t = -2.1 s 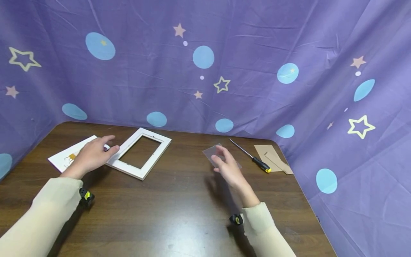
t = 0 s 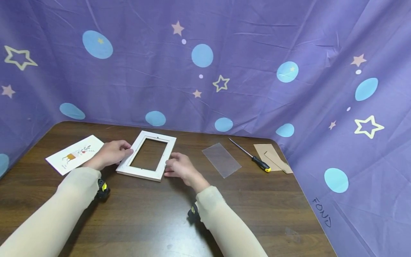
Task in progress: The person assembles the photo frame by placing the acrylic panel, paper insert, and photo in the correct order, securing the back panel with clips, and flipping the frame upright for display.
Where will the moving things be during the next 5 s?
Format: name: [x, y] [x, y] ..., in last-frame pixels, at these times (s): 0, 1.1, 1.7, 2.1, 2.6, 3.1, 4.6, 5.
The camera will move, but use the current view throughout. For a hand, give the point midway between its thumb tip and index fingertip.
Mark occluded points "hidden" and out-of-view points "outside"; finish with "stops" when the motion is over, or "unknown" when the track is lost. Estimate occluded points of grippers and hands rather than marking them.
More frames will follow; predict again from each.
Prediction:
white photo frame: [148, 155] [162, 162] [168, 165] [172, 168] [174, 171] stops
left hand: [127, 150] [140, 162] [145, 167] [148, 170] [150, 174] [151, 176] stops
right hand: [163, 159] [177, 165] [183, 169] [186, 172] [189, 174] [190, 176] [190, 176] [212, 158]

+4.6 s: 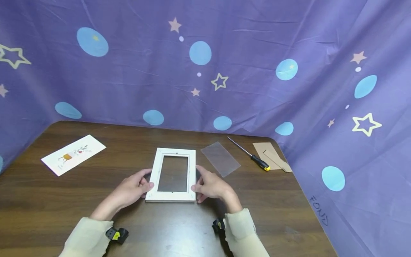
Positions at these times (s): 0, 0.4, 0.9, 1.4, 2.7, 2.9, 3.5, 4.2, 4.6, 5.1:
clear acrylic panel: [220, 158] [220, 158] [220, 158] [221, 158] [224, 159] [225, 160] [225, 158] [191, 159] [179, 162] [175, 167]
right hand: [189, 176] [211, 158] [219, 159] [221, 161] [225, 159] [227, 160] [227, 157] [197, 158] [187, 162] [182, 167]

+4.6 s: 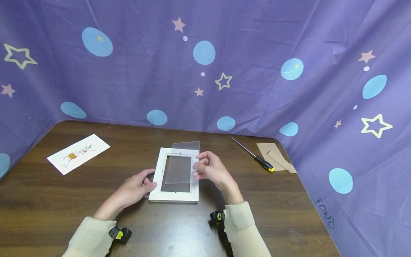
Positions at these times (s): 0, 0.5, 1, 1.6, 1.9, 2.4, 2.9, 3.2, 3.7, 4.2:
clear acrylic panel: [182, 162] [178, 168] [177, 171] stops
right hand: [190, 162] [185, 167] stops

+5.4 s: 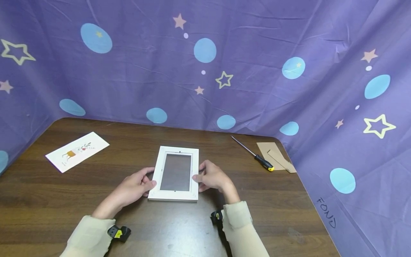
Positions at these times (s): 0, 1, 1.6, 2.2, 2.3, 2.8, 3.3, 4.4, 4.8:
deer picture print: [77, 151] [77, 151] [80, 150] [82, 152] [83, 152] [84, 153] [85, 153] [86, 146] [90, 151]
left hand: [151, 176] [90, 146] [75, 151] [79, 153] [79, 153] [80, 158] [80, 157] [68, 141] [70, 146]

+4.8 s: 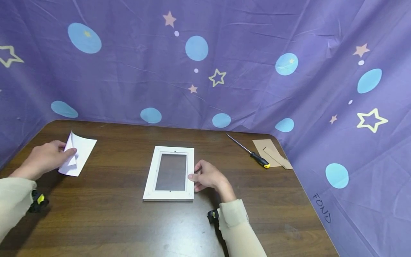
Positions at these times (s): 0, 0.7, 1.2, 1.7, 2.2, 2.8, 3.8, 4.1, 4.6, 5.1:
deer picture print: [77, 153] [128, 157] [128, 157] [137, 157] [137, 154] [140, 143] [167, 166] [167, 168] [168, 170] [170, 170]
left hand: [63, 148] [68, 151] [108, 156] [121, 157] [121, 154] [125, 143] [153, 164] [152, 164] [155, 164] [156, 165]

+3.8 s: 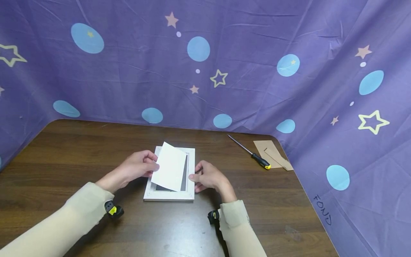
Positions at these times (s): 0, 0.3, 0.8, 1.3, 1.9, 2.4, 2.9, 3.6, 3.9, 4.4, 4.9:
left hand: [154, 165] [154, 165] [156, 164] [157, 166] [159, 167] [158, 166] [147, 166] [146, 173] stops

